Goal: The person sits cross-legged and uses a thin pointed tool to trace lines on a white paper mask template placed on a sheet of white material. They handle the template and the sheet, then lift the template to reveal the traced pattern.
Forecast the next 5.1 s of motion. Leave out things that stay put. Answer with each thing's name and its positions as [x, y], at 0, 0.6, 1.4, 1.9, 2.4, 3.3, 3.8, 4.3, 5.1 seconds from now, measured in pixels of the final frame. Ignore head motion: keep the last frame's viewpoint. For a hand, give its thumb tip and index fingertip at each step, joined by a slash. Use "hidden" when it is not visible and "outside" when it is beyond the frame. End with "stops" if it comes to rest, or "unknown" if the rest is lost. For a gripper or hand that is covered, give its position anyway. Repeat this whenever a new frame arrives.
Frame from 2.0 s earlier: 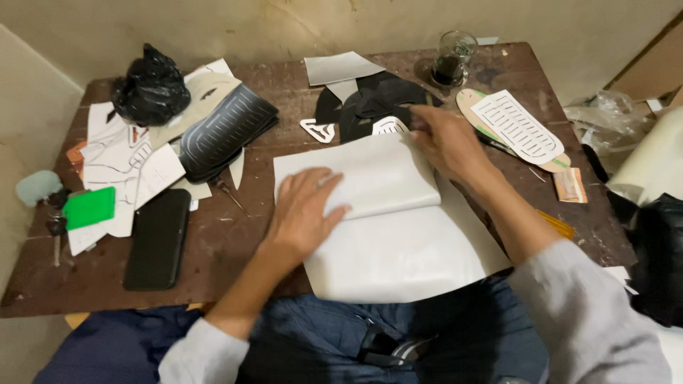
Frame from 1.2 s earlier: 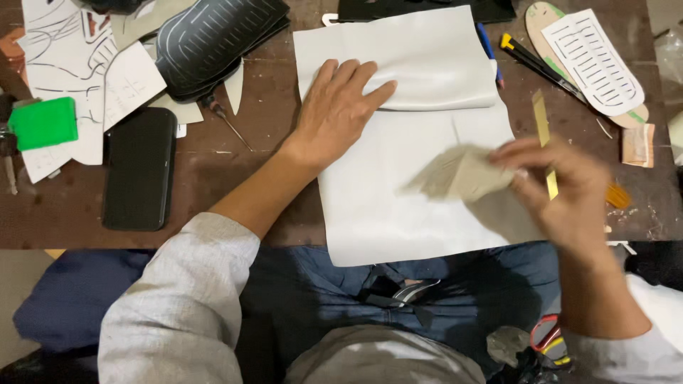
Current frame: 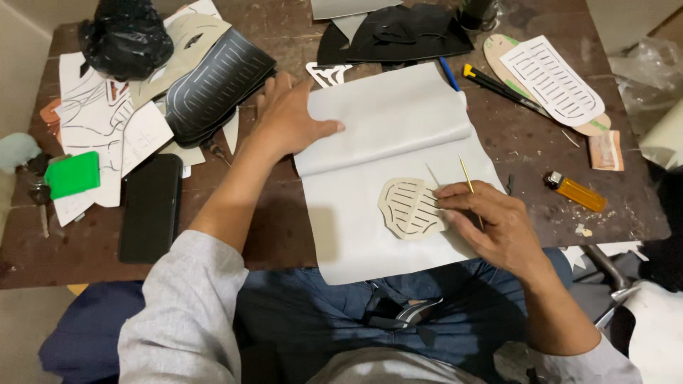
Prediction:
white folded sheet of material: [393, 171] [399, 170] [409, 129] stops
cream slotted paper template: [413, 208] [420, 202] [334, 177] stops
thin gold pointed tracing tool: [471, 190] [479, 172] [372, 132] [368, 136] [374, 133] [397, 128] [384, 135] stops
left hand: [343, 133]/[314, 91] [334, 149]/[332, 139] [315, 116]/[317, 99] [316, 176]/[316, 163] [315, 185]/[321, 174] [323, 204]/[321, 175] [324, 202]/[321, 174] [324, 201]/[321, 174] [328, 211]/[322, 175]
right hand: [449, 220]/[440, 212] [444, 220]/[445, 193] [362, 174]/[352, 160] [356, 178]/[348, 167] [357, 178]/[352, 158] [363, 171]/[370, 128] [359, 185]/[363, 144] [359, 184]/[360, 148] [358, 184]/[358, 148]

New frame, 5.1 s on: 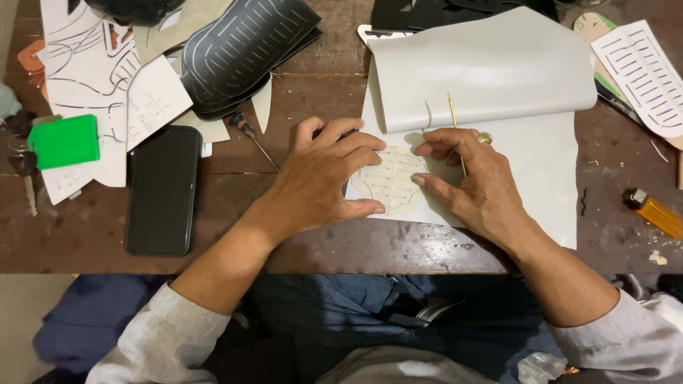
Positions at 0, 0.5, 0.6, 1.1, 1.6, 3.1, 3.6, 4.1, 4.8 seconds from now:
cream slotted paper template: [391, 178] [391, 179] [391, 178] [389, 179] [386, 180] [379, 189] [385, 184] [393, 180] [393, 181]
thin gold pointed tracing tool: [456, 130] [456, 131] [456, 131] [478, 145] [440, 163] [396, 171] [424, 165] [436, 169] [446, 166]
left hand: [381, 215]/[378, 171] [382, 213]/[378, 171] [381, 213]/[377, 171] [380, 214]/[382, 170] [381, 217]/[379, 170] [380, 215]/[374, 176] [381, 219]/[379, 171] [382, 215]/[390, 178] [381, 216]/[392, 176]
right hand: [418, 185]/[427, 143] [420, 185]/[427, 144] [419, 185]/[428, 144] [456, 158]/[445, 128] [428, 169]/[412, 171] [385, 180]/[377, 179] [403, 178]/[406, 187] [421, 176]/[420, 177] [432, 177]/[433, 183]

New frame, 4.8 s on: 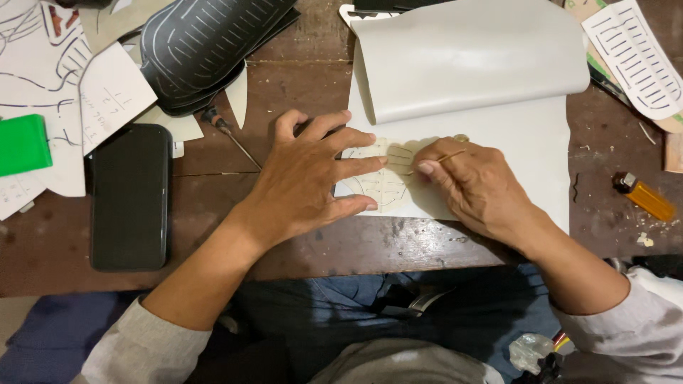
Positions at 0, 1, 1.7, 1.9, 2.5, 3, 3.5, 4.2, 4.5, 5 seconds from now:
cream slotted paper template: [384, 176] [384, 176] [386, 176] [386, 176] [381, 176] [381, 178] [377, 178] [366, 172] [370, 154] [370, 152]
thin gold pointed tracing tool: [441, 159] [440, 170] [462, 156] [461, 159] [431, 188] [417, 203] [404, 199] [383, 189] [376, 180] [372, 180]
left hand: [373, 214]/[382, 170] [373, 212]/[382, 171] [373, 211]/[382, 171] [373, 212]/[382, 171] [373, 211]/[381, 170] [370, 212]/[380, 173] [365, 187]/[379, 173] [351, 167]/[375, 174] [341, 160]/[358, 180] [342, 161]/[357, 181]
right hand: [426, 171]/[427, 177] [421, 187]/[420, 194] [448, 165]/[444, 169] [442, 170]/[443, 177] [419, 198]/[425, 204] [403, 216]/[396, 215] [386, 214]/[382, 215] [374, 200]/[369, 199] [363, 190]/[356, 193] [361, 187]/[349, 183]

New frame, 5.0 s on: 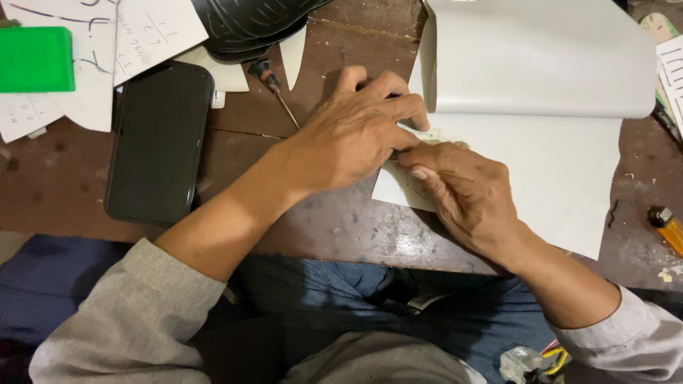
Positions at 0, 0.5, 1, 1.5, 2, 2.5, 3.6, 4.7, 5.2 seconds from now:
cream slotted paper template: [429, 139] [427, 139] [424, 169] [430, 168] [437, 166] [436, 166] [425, 168] [425, 166] [433, 168]
thin gold pointed tracing tool: [432, 169] [434, 167] [467, 155] [476, 145] [504, 156] [492, 168] [466, 167] [457, 177] [486, 174]
left hand: [397, 143]/[407, 167] [393, 140]/[401, 170] [410, 173]/[411, 165] [411, 181]/[431, 162] [412, 181]/[438, 162] [413, 180]/[434, 161] [409, 182]/[419, 163] [409, 177]/[432, 162] [410, 183]/[433, 163]
right hand: [421, 174]/[404, 168] [423, 171]/[407, 175] [450, 162]/[438, 163] [460, 158]/[455, 164] [487, 161]/[489, 167] [469, 174]/[470, 178] [450, 176]/[441, 174] [443, 183]/[434, 184] [463, 184]/[457, 189]

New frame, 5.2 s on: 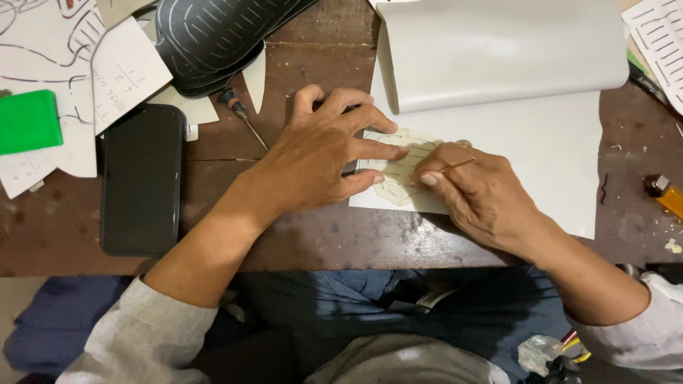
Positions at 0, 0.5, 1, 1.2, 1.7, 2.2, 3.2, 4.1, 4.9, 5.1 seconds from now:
cream slotted paper template: [401, 169] [404, 169] [398, 166] [401, 169] [405, 166] [406, 165] [394, 168] [385, 173] [403, 167] [403, 167]
thin gold pointed tracing tool: [448, 169] [450, 169] [423, 190] [442, 183] [468, 174] [452, 187] [427, 176] [413, 172] [444, 185] [480, 166]
left hand: [381, 186]/[400, 163] [383, 184]/[404, 163] [379, 185]/[401, 161] [380, 185]/[403, 162] [383, 185]/[405, 162] [380, 185]/[405, 162] [380, 184]/[401, 161] [364, 172]/[382, 169] [390, 187]/[404, 160] [389, 189]/[403, 161]
right hand: [426, 182]/[425, 187] [434, 179]/[434, 182] [411, 196]/[402, 199] [424, 193]/[425, 198] [451, 183]/[445, 187] [441, 192]/[436, 193] [411, 191]/[410, 192] [394, 184]/[384, 178] [422, 196]/[423, 195] [452, 179]/[442, 192]

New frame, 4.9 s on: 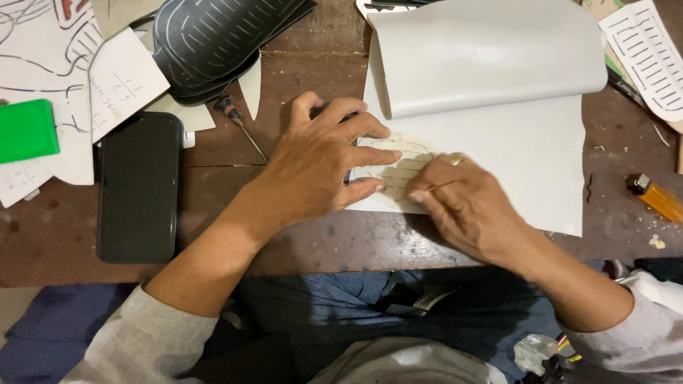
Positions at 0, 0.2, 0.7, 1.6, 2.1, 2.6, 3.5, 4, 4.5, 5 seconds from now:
cream slotted paper template: [396, 171] [396, 170] [405, 174] [377, 154] [402, 174] [412, 170] [405, 170] [381, 141] [340, 116] [329, 120]
thin gold pointed tracing tool: [435, 187] [469, 168] [462, 164] [387, 176] [494, 148] [479, 167] [519, 147] [515, 151] [504, 172] [500, 158]
left hand: [384, 190]/[396, 163] [383, 192]/[396, 164] [382, 192]/[400, 173] [370, 159]/[395, 164] [384, 182]/[394, 174] [391, 197]/[401, 170] [395, 206]/[400, 170] [383, 174]/[393, 120] [318, 111]/[321, 69] [297, 112]/[317, 75]
right hand: [415, 198]/[415, 197] [443, 181]/[434, 194] [442, 180]/[441, 184] [365, 180]/[366, 191] [468, 155]/[454, 174] [457, 173]/[452, 187] [503, 149]/[474, 148] [500, 152]/[477, 136] [477, 162]/[464, 149] [479, 160]/[455, 150]

